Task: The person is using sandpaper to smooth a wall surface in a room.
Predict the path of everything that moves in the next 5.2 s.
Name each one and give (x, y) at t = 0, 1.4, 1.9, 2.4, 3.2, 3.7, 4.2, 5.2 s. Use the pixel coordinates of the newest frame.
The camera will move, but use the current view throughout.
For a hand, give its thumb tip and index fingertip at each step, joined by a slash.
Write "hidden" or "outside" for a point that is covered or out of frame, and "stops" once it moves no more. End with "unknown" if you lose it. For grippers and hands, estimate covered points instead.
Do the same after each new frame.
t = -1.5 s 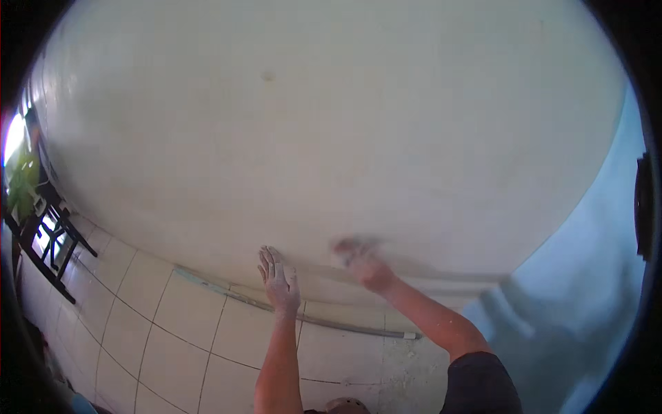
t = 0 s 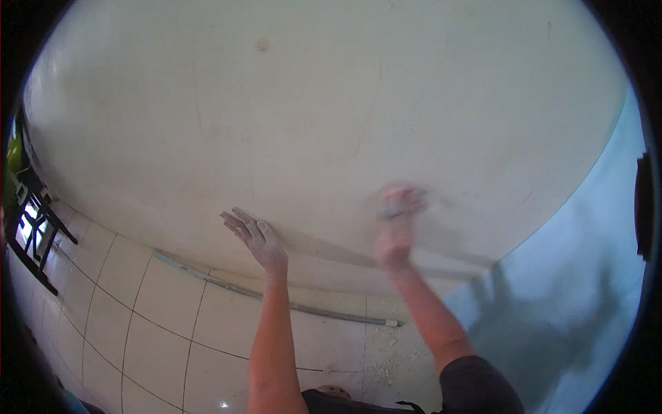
reddish-brown sandpaper sheet: (399, 201) (359, 249) (355, 273) (371, 257) (384, 211) (370, 262) (359, 283) (347, 259)
left hand: (260, 222)/(237, 204) (285, 225)/(267, 200) (288, 224)/(268, 200) (290, 225)/(265, 201) (293, 227)/(270, 202) (284, 235)/(268, 208) unknown
right hand: (384, 219)/(385, 196) (368, 258)/(358, 241) (358, 277)/(348, 264) (373, 266)/(365, 254) (384, 238)/(377, 214) (369, 297)/(358, 276) (355, 305)/(348, 290) (357, 264)/(350, 237)

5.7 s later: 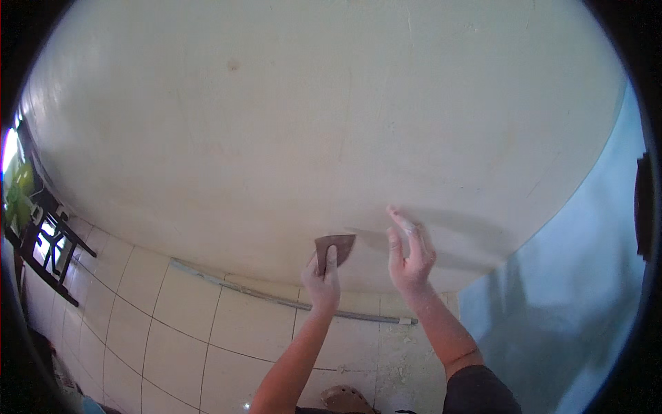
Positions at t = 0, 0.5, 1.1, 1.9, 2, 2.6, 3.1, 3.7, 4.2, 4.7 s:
reddish-brown sandpaper sheet: (334, 250) (309, 230) (364, 230) (325, 216) (393, 231) (199, 213) (213, 249) (372, 267) (444, 257) (426, 273)
left hand: (337, 252)/(335, 240) (339, 244)/(320, 229) (345, 229)/(343, 210) (334, 218)/(313, 203) (381, 229)/(374, 206) (204, 213)/(183, 207) (209, 248)/(214, 238) (373, 257)/(376, 241) (428, 249)/(411, 212) (338, 173)/(368, 154)
right hand: (394, 233)/(395, 211) (405, 206)/(413, 176) unknown

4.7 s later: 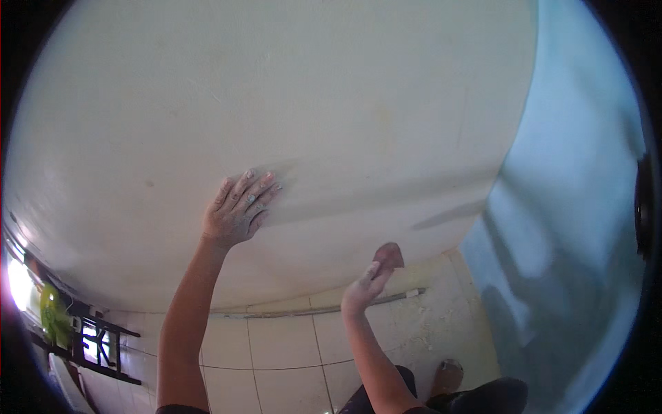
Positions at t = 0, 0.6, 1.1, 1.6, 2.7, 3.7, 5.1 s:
reddish-brown sandpaper sheet: (389, 256) (408, 249) (426, 246) (440, 242) (410, 233) (440, 249) (433, 239)
left hand: (266, 209)/(279, 185) (253, 206)/(259, 181) (242, 208)/(241, 177) (243, 211)/(244, 180) (240, 211)/(241, 180) stops
right hand: (375, 262)/(390, 253) (385, 243)/(402, 235) (411, 246)/(415, 242) (423, 244)/(430, 240) (391, 237)/(410, 227) (433, 243)/(435, 240) (409, 241)/(418, 238)

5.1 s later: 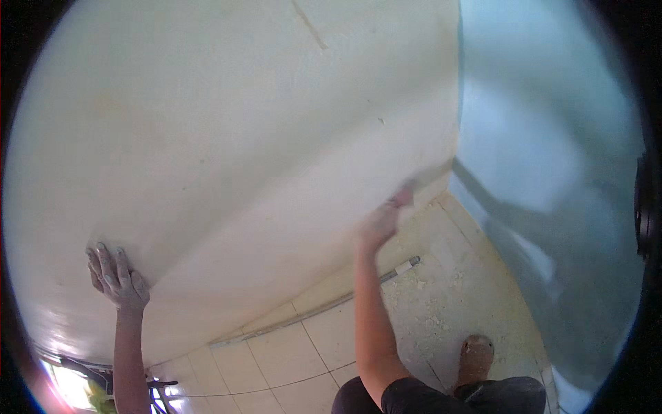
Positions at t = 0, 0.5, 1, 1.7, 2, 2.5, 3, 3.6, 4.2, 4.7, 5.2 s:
reddish-brown sandpaper sheet: (403, 194) (412, 156) (399, 84) (231, 70) (324, 40) (264, 56) (211, 3) hidden (24, 230) (439, 245) (139, 76)
left hand: (130, 272)/(112, 246) (133, 273)/(117, 248) (138, 269)/(130, 248) (157, 266)/(152, 242) (158, 270)/(132, 247) (158, 269)/(131, 244) (156, 269)/(129, 245) (160, 264)/(131, 240) (164, 263)/(145, 239) (113, 193)/(84, 152) unknown
right hand: (371, 208)/(383, 198) (383, 171)/(392, 158) (355, 125)/(361, 96) (223, 128)/(216, 91) (287, 105)/(280, 63) (252, 117)/(221, 86) (194, 89)/(153, 66) unknown

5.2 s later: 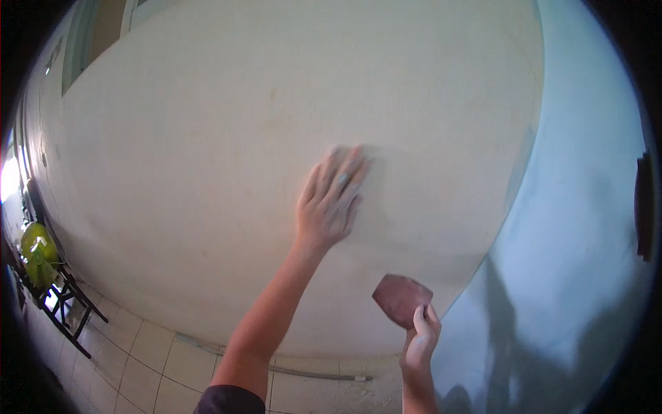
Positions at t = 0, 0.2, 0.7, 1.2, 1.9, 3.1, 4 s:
reddish-brown sandpaper sheet: (401, 299) (434, 302) (473, 308) (558, 96) hidden hidden hidden
left hand: (357, 195)/(359, 160) (274, 195)/(237, 186) (434, 21)/outside unknown
right hand: (422, 306)/(414, 294) (450, 306)/(441, 298) (495, 302)/(481, 306) (584, 95)/(565, 102) unknown

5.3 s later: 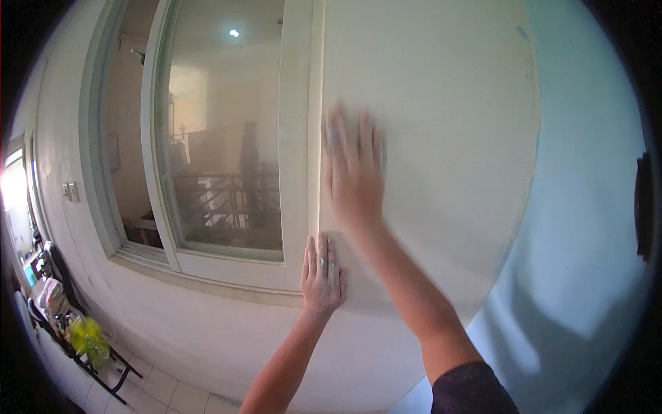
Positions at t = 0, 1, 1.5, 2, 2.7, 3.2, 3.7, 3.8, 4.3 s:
reddish-brown sandpaper sheet: (355, 137) (418, 104) (386, 410) (406, 400) outside outside outside outside outside
left hand: (345, 267)/(330, 241) (345, 266)/(329, 239) (341, 262)/(322, 234) (431, 175)/(425, 135) (458, 284)/(464, 257) (416, 323)/(436, 310) (345, 335)/(369, 332) (330, 336)/(353, 332) (280, 335)/(276, 322)
right hand: (337, 155)/(338, 117) (394, 125)/(399, 91) outside/(384, 400) (414, 399)/(405, 397) outside outside (419, 410)/outside (412, 409)/(403, 413) (383, 403)/(377, 409)

